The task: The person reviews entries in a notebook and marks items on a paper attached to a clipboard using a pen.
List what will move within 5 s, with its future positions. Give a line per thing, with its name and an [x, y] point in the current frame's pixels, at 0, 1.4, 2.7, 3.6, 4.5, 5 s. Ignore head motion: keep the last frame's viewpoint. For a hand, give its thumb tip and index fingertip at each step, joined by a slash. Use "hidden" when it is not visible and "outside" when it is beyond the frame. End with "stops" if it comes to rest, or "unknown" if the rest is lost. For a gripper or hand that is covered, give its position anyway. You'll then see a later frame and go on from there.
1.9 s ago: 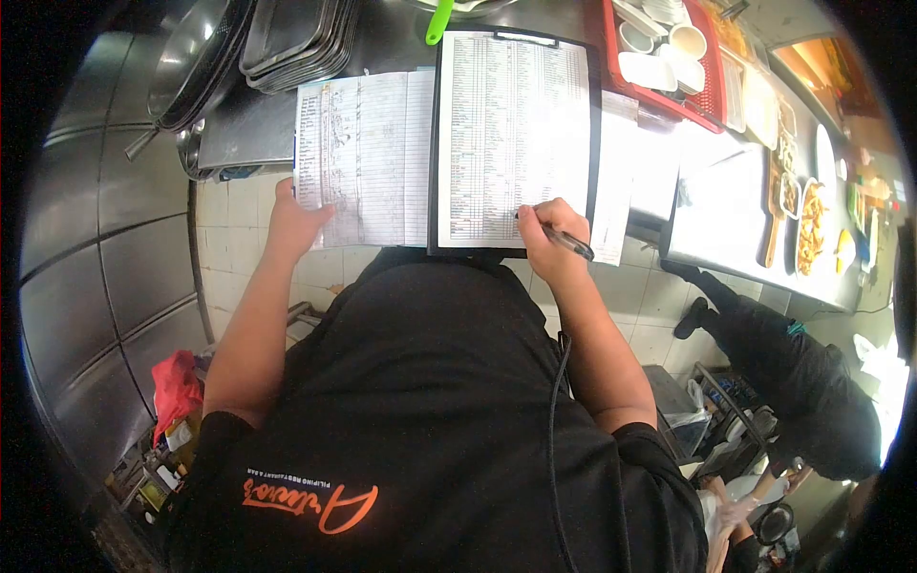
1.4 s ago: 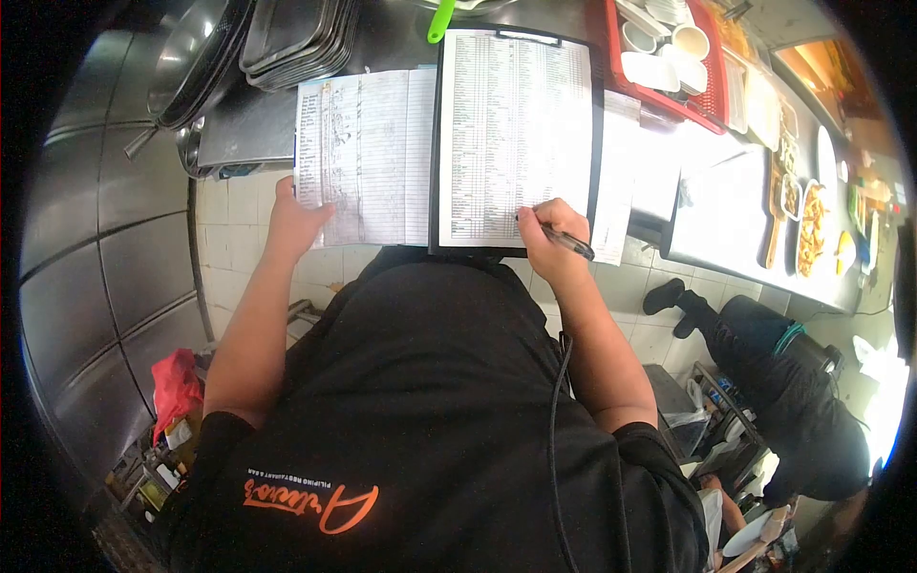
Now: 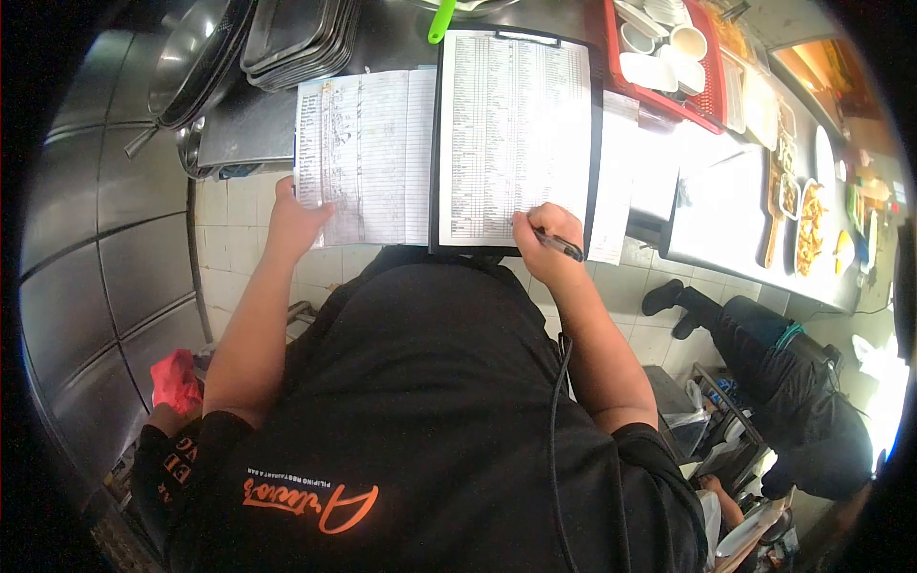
black pen: [556, 242] [377, 175] [423, 176] [376, 173] [548, 154] [545, 155]
left hand: [328, 205]/[298, 182] [330, 206]/[296, 180] [332, 205]/[296, 181] [333, 204]/[301, 183] [327, 225]/[304, 206] [333, 226]/[303, 203]
right hand: [518, 216]/[534, 232] [351, 196]/[372, 191] [389, 188]/[395, 185] [354, 191]/[368, 185] [509, 145]/[515, 151] [503, 147]/[512, 151]

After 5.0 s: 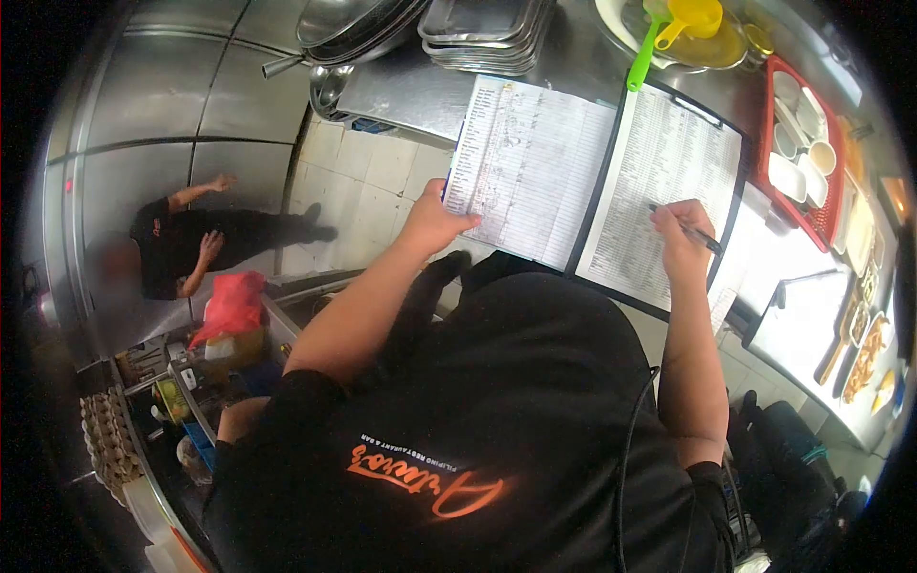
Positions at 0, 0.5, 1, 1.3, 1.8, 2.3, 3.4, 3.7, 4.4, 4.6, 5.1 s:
black pen: [691, 229] [684, 234] [682, 234] [681, 234] [711, 256] [708, 284] [695, 235] [694, 238] [693, 236] [701, 236] [707, 234]
left hand: [476, 220]/[449, 187] [476, 220]/[449, 186] [476, 218]/[450, 183] [477, 217]/[452, 183] [475, 218]/[451, 181] [477, 216]/[456, 185] [621, 267]/[638, 236] stops
right hand: [658, 208]/[663, 214] [652, 210]/[659, 218] [651, 213]/[658, 219] [651, 212]/[657, 218] [691, 227]/[682, 223] [686, 253]/[680, 247] [670, 211]/[678, 227] [668, 212]/[678, 229] [670, 211]/[678, 229] [675, 209]/[682, 226] [680, 207]/[686, 226]

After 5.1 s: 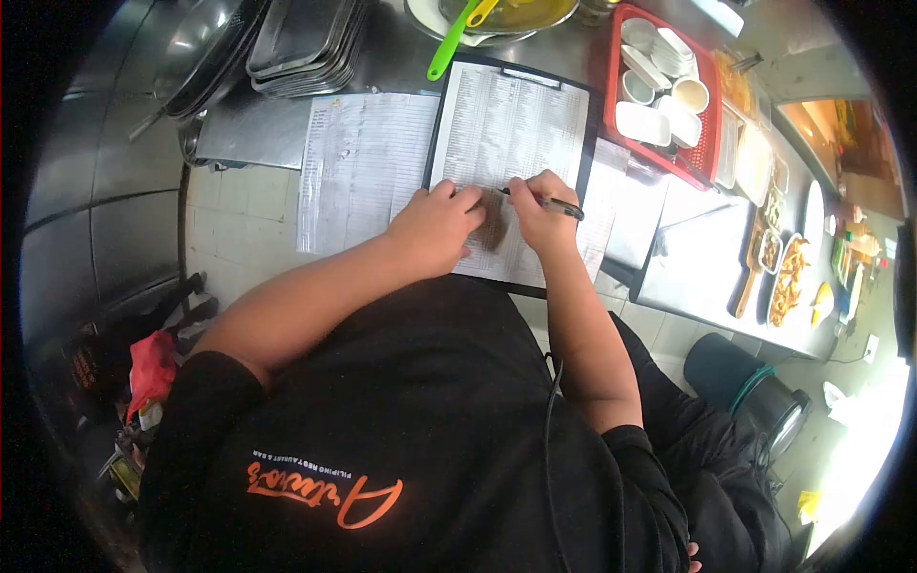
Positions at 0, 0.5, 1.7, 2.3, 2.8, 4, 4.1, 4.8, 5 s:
black pen: [549, 202] [556, 200] [391, 222] [381, 216] [368, 222] [565, 207] stops
left hand: [465, 250]/[476, 218] [384, 198]/[363, 154] [318, 234]/[313, 212] [321, 238]/[318, 227] [321, 237]/[315, 225] [318, 247]/[307, 228] [320, 245]/[308, 223] [313, 247]/[308, 226] [312, 237]/[310, 227]
right hand: [512, 182]/[524, 200] [520, 180]/[528, 194] [361, 216]/[371, 225] [348, 216]/[365, 223] [340, 225]/[356, 230] [549, 186]/[575, 172] [546, 188]/[572, 173] stops

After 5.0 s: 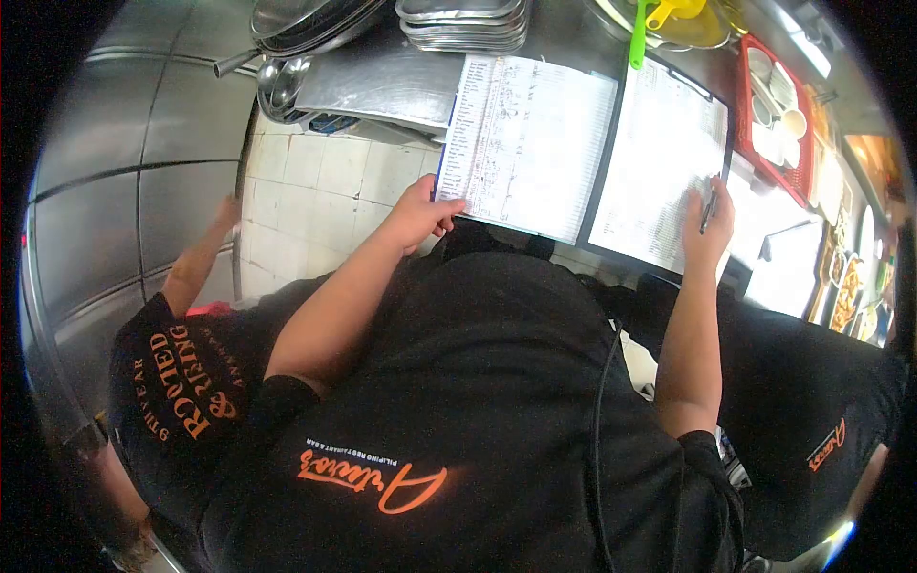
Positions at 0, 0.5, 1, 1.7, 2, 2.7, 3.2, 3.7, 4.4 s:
black pen: [708, 209] [708, 206] [707, 206] [705, 209] [704, 208] [704, 209] [703, 206] [717, 218] [718, 289]
open notebook: [532, 145] [529, 145] [529, 145] [533, 146] [533, 147] [533, 148] [531, 116] stops
left hand: [464, 203]/[454, 193] [434, 183]/[445, 191] [437, 180]/[447, 189] [463, 170]/[460, 190] [463, 167]/[461, 186] [459, 162]/[450, 164] [611, 185]/[624, 126] [608, 205]/[648, 150] unknown
right hand: [696, 192]/[715, 179] [695, 192]/[714, 179] [696, 193]/[714, 179] [695, 194]/[713, 179] [694, 193]/[712, 179] [695, 193]/[713, 178] [692, 195]/[710, 178] [706, 204]/[726, 188] [719, 259]/[724, 262]

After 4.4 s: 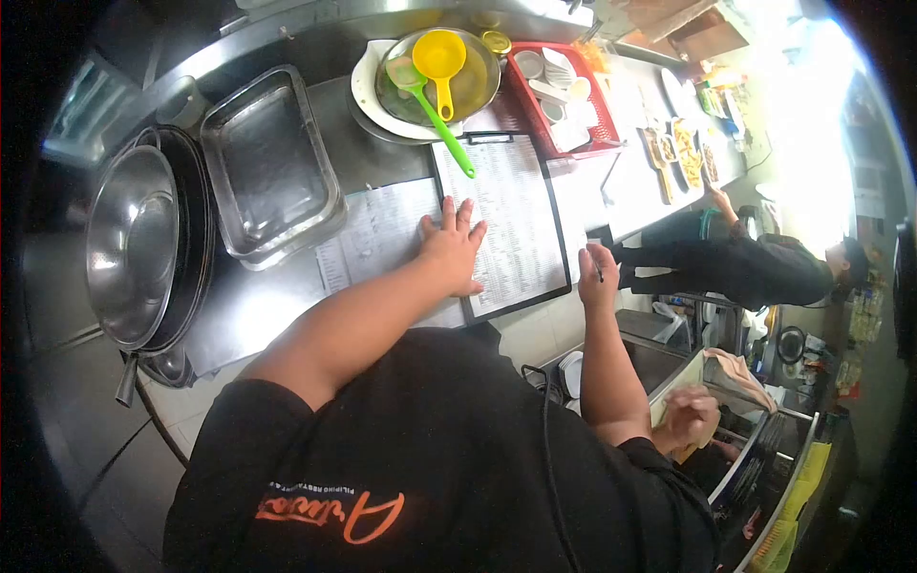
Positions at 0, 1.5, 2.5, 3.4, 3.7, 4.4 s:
black pen: [598, 269] [541, 246] [536, 248] [522, 212] [519, 207] [515, 208]
right hand: [584, 251]/[588, 247] [527, 242]/[530, 224] [525, 244]/[525, 227] [494, 220]/[502, 221] [490, 212]/[501, 218] [487, 212]/[498, 218]

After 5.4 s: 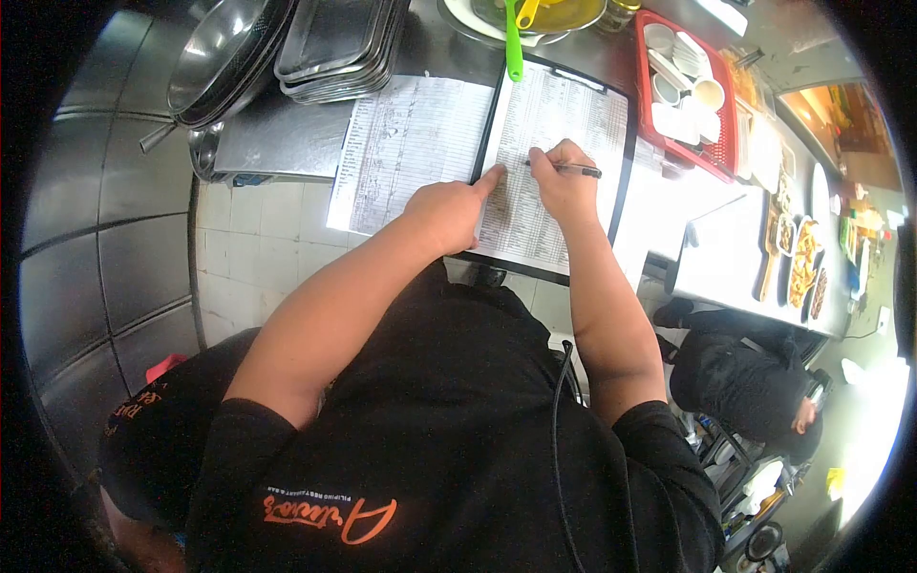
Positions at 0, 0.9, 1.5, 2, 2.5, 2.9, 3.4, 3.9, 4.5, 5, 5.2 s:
black pen: [567, 168] [565, 170] [568, 171] [561, 175] [558, 176] [560, 177] [628, 201] [615, 214] [593, 203] stops
left hand: [468, 241]/[498, 169] [470, 242]/[488, 174] [469, 243]/[489, 177] [468, 243]/[491, 174] [469, 243]/[491, 175] [468, 243]/[491, 176] [472, 242]/[491, 177] [506, 240]/[512, 191] stops
right hand: [532, 153]/[546, 168] [529, 156]/[542, 169] [529, 156]/[542, 172] [525, 161]/[539, 175] [526, 161]/[540, 177] [524, 162]/[539, 177] [614, 172]/[605, 183] [591, 188]/[587, 186] [556, 186]/[567, 199] stops

